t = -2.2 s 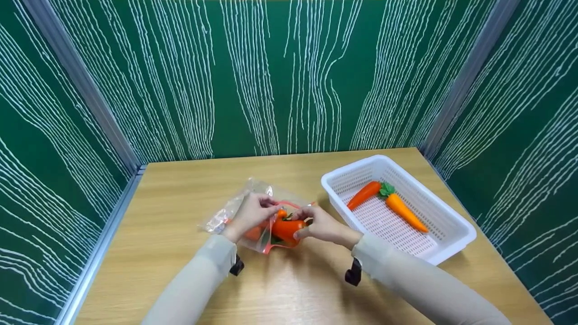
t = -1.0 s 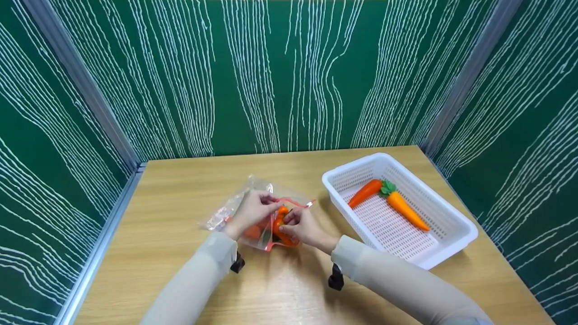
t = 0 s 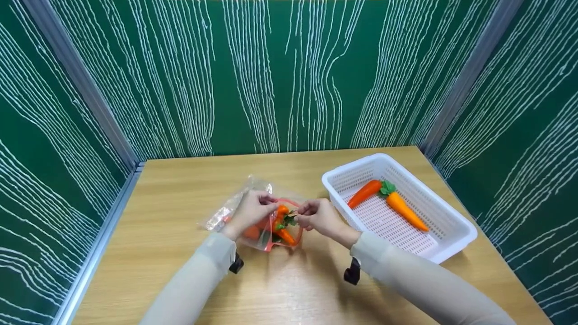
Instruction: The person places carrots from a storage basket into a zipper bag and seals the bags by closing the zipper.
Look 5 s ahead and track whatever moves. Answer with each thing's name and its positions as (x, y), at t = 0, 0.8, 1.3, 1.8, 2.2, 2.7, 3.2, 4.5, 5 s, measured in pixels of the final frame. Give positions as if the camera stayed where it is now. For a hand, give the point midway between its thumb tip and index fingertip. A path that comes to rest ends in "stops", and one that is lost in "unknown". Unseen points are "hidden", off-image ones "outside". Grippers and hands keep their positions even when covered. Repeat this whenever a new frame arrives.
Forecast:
right hand: (308, 215) (321, 212) (330, 207) (338, 204) (347, 199) (360, 195) (365, 200) (369, 195) (369, 194)

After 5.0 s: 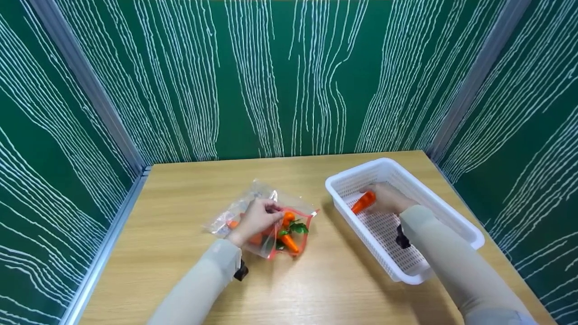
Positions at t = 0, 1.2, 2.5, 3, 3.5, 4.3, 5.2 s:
red-orange chili pepper: (365, 201) (361, 206) (367, 197) (365, 196) (365, 199) (353, 208) (341, 224)
right hand: (373, 200) (375, 207) (373, 194) (369, 191) (366, 192) (355, 199) (341, 212)

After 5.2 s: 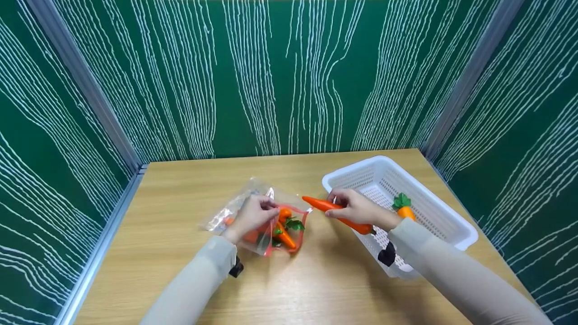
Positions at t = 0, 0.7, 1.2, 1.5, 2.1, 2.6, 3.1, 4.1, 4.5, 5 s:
red-orange chili pepper: (339, 214) (329, 223) (322, 230) (319, 229) (306, 229) (294, 229) (287, 228) (277, 227) stops
right hand: (338, 209) (328, 218) (327, 228) (326, 229) (319, 230) (313, 229) (307, 230) (300, 232) stops

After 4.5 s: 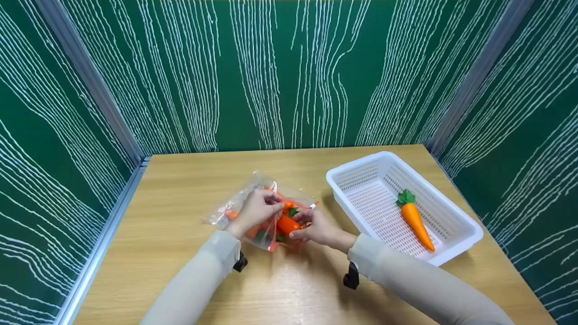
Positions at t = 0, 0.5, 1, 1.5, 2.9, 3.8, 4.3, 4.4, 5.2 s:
right hand: (303, 227) (302, 229) (301, 228) (304, 224) (341, 197) (366, 190) (378, 193) (379, 196) (402, 201)

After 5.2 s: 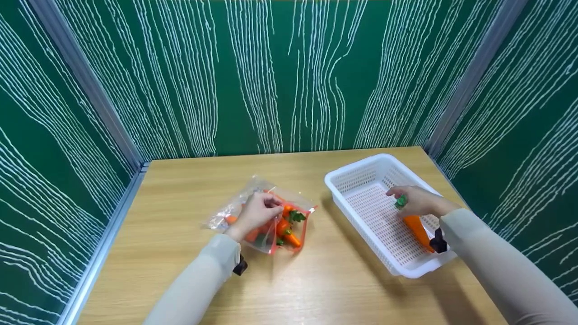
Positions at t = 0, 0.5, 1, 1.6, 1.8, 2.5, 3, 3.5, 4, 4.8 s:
orange carrot with green leaves: (415, 225) (415, 225) (414, 223) (404, 231) (402, 232) (398, 222) (391, 212) (379, 210) (369, 213) (353, 221)
right hand: (400, 203) (412, 208) (415, 212) (406, 221) (404, 225) (395, 215) (386, 204) (375, 204) (364, 207) (348, 216)

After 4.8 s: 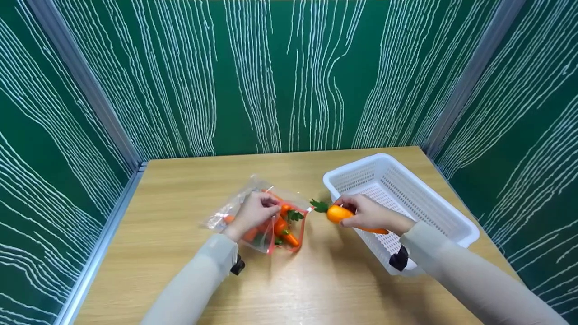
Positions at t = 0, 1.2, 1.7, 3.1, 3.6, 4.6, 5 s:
orange carrot with green leaves: (352, 219) (322, 240) (310, 241) (283, 236) (280, 235) stops
right hand: (347, 215) (318, 239) (305, 239) (289, 235) (293, 236) (314, 232) (314, 232)

